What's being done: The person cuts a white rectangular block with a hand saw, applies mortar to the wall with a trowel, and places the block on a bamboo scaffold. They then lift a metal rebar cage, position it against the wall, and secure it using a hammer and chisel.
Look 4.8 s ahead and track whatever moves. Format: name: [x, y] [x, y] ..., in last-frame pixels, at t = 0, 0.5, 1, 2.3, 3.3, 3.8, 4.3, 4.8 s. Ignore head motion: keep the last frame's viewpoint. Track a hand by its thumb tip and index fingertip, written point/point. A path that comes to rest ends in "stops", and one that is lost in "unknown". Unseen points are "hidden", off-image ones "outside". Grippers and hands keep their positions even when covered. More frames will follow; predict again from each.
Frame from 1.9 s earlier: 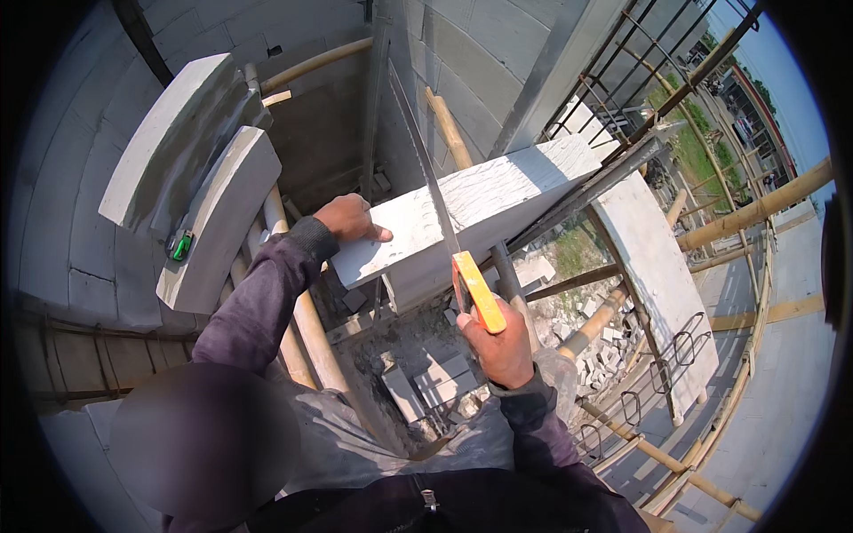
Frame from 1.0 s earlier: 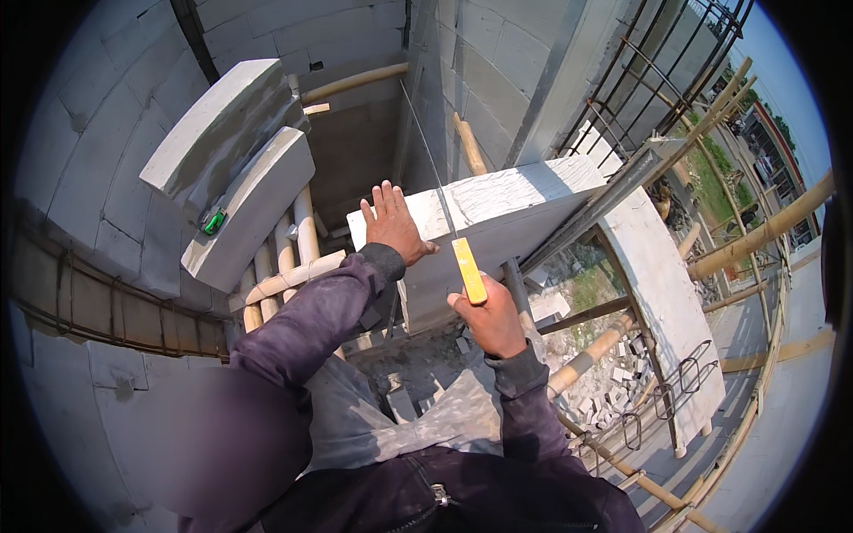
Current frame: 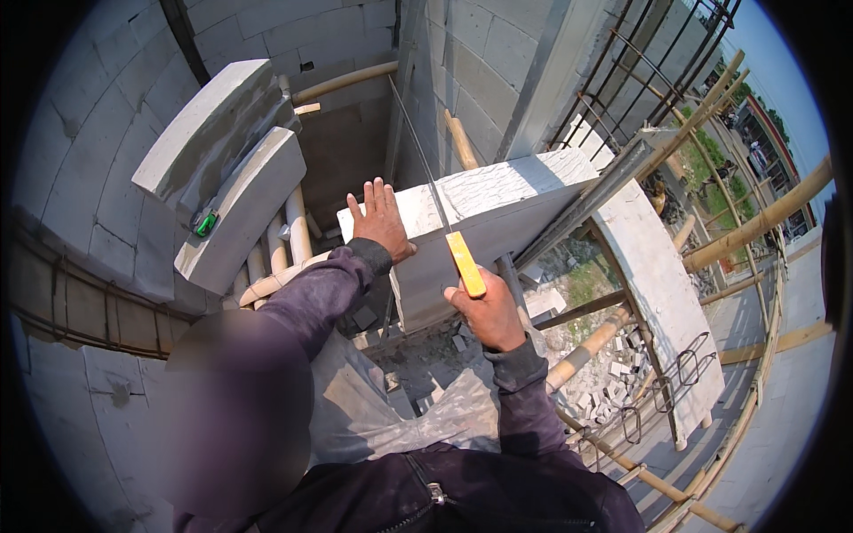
hand saw with orange-yellow handle: [446, 227] [447, 226] [453, 222] [426, 258] [423, 267] [425, 266] [416, 270] [409, 277]
long white rectangular block: [473, 200] [473, 200] [483, 196] [474, 208] [489, 216] [471, 209] stops
left hand: [410, 247]/[384, 187] [408, 248]/[383, 188] [413, 250]/[388, 191] [380, 211]/[375, 223] [378, 239]/[376, 243] [384, 230]/[379, 237] [376, 223]/[378, 233] [371, 224]/[368, 231]
right hand: [449, 292]/[460, 288] [449, 293]/[461, 291] [451, 286]/[464, 286] [443, 328]/[460, 305] [455, 342]/[456, 332] [450, 338]/[451, 310] [442, 342]/[441, 327] [433, 352]/[432, 333]

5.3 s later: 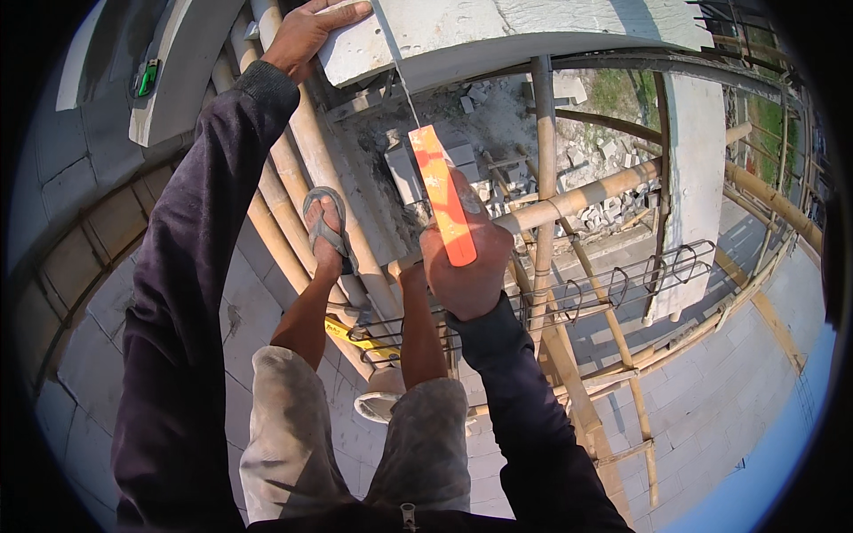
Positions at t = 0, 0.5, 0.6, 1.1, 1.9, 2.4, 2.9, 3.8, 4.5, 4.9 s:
hand saw with orange-yellow handle: [416, 120] [432, 143] [422, 113] [431, 131] [446, 184] [442, 187] [416, 122] [422, 150] [437, 211] [424, 134]
long white rectangular block: [513, 24] [524, 9] [526, 7] [510, 4] [506, 8] [521, 21] [547, 11] [537, 7] [533, 14] [536, 6]
left hand: [350, 13]/[352, 8] [368, 13]/[362, 13] [373, 10]/[365, 11] [378, 17]/[367, 15] [373, 17]/[363, 14] [367, 13]/[362, 10] [368, 13]/[361, 13] [366, 15]/[361, 15] [362, 15]/[357, 15] [374, 14]/[365, 12]
right hand: [435, 228]/[443, 177] [457, 282]/[464, 241] [450, 237]/[454, 215] [455, 255]/[454, 254] [476, 311]/[474, 290] [464, 334]/[471, 288] [430, 276]/[452, 216] [454, 314]/[462, 264] [470, 380]/[484, 333] [440, 259]/[455, 210]

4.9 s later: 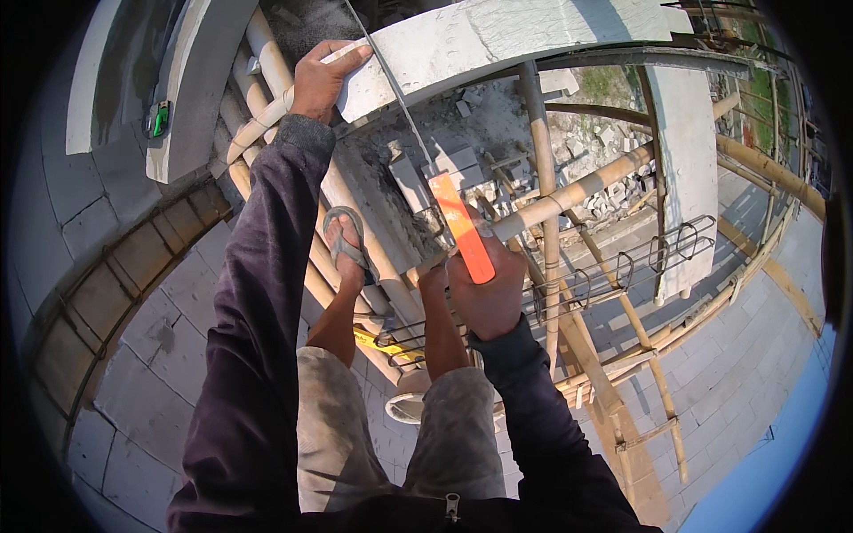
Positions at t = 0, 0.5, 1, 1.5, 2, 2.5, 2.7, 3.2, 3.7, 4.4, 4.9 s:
hand saw with orange-yellow handle: [426, 157] [420, 152] [403, 199] [486, 212] [424, 187] [468, 355] [450, 391] [383, 390] [401, 359] [429, 373] [429, 373]
long white rectangular block: [507, 32] [512, 46] [505, 36] [494, 21] [547, 25] [556, 34] [540, 24] [533, 4] outside outside [390, 142]
left hand: [367, 51]/[358, 48] [365, 53]/[360, 50] [354, 146]/[348, 139] [428, 28]/[436, 17] [403, 78]/[437, 25] [405, 82]/[445, 30] [393, 60]/[427, 14] [391, 26]/outside outside outside [177, 232]/[224, 56]
right hand: [453, 260]/[460, 218] [457, 243]/[457, 200] [466, 317]/[466, 267] [502, 341]/[504, 341] [461, 313]/[464, 283] [466, 438]/[475, 411] [381, 475]/[393, 468] [324, 390]/[330, 393] [342, 355]/[352, 364] [420, 421]/[430, 423] [421, 403]/[425, 407]

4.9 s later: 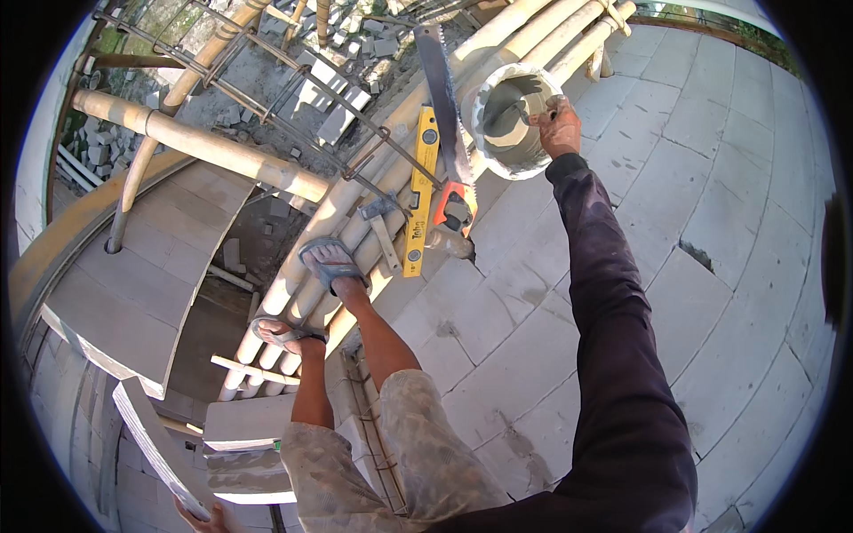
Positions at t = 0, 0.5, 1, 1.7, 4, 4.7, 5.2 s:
long white rectangular block: [157, 446] [243, 425] [238, 430] [242, 473] [246, 463] [241, 462] [238, 457]
mortar trowel: [522, 117] [535, 133] [538, 140] [114, 333] [133, 415] [138, 380] [81, 344]
left hand: [217, 503]/[176, 494] [272, 490]/[223, 463] [270, 490]/[224, 467] [302, 499]/[262, 483] [303, 496]/[277, 481] [301, 489]/[268, 478] [301, 485]/[266, 472]
right hand: [536, 115]/[548, 105] [545, 151]/[551, 158] [533, 180]/[537, 193] [176, 345]/[188, 329] [169, 421]/[173, 412] [164, 389]/[169, 377] [74, 334]/[77, 315]

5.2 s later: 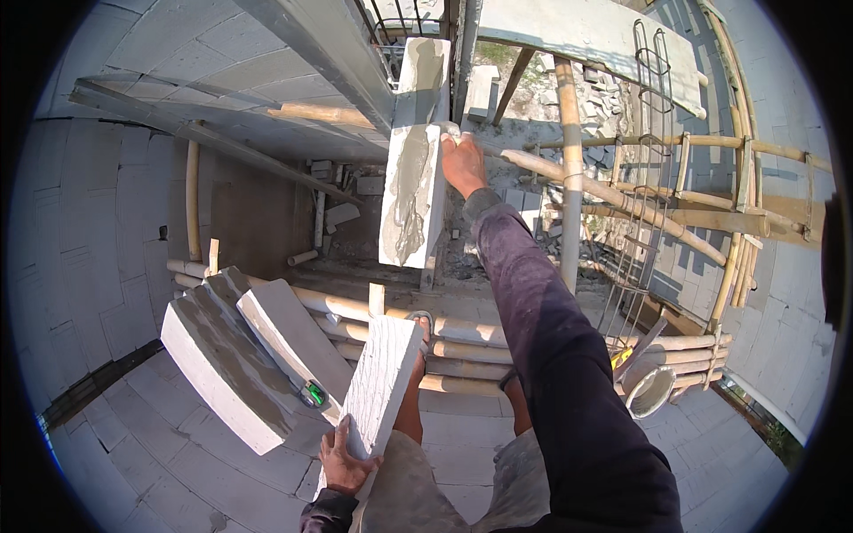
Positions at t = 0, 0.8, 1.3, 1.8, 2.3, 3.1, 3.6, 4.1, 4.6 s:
long white rectangular block: [376, 393] [394, 386] [468, 377] [478, 378] [416, 394] [351, 391] [362, 395] [439, 401] [538, 393]
mortar trowel: [437, 140] [613, 299] [653, 397] [654, 402] [565, 247] [407, 163] [422, 216] [657, 385] [651, 399]
left hand: [380, 463]/[345, 421] [383, 454]/[357, 405] [436, 439]/[443, 385] [450, 436]/[457, 384] [413, 449]/[388, 401] [350, 455]/[322, 412] [358, 454]/[331, 408] [421, 447]/[410, 399] [497, 439]/[513, 386]
right hand: [448, 128]/[459, 132] [588, 332]/[580, 342] [639, 407]/[640, 407] [632, 419]/[630, 424] [557, 303]/[560, 291] [427, 192]/[442, 191] [425, 262]/[439, 257] [616, 397]/[610, 399] [634, 378]/[641, 368]

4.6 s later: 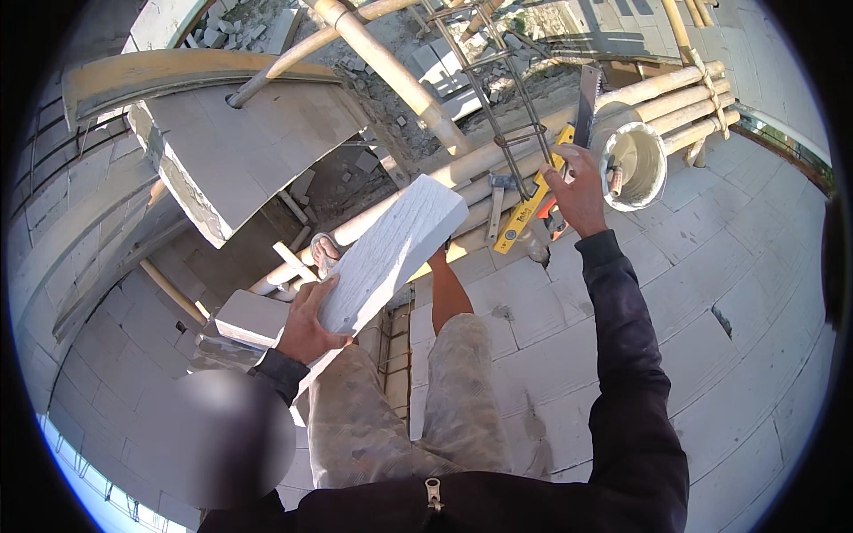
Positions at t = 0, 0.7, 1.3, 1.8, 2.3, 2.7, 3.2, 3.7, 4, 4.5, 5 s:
long white rectangular block: [384, 266] [233, 229] [192, 218] [167, 178] [182, 177] [190, 177] [192, 171] [186, 165] [196, 176] [204, 198] [203, 191]
left hand: [348, 341]/[336, 278] [228, 304]/[200, 261] [262, 332]/[247, 304] [229, 281]/[238, 270] [227, 242]/[230, 236] [231, 232]/[233, 233] [223, 227]/[225, 221] [224, 227]/[225, 219] [215, 229]/[220, 219] [208, 231]/[219, 224] [214, 231]/[224, 225]
right hand: [547, 175]/[557, 154] [339, 332]/[350, 274] [220, 290]/[223, 262] [188, 216]/[196, 196] [195, 188]/[211, 175] [204, 182]/[219, 172] [202, 189]/[215, 170] [199, 193]/[208, 171] [210, 190]/[229, 174] [237, 237]/[252, 212] [237, 240]/[252, 217]

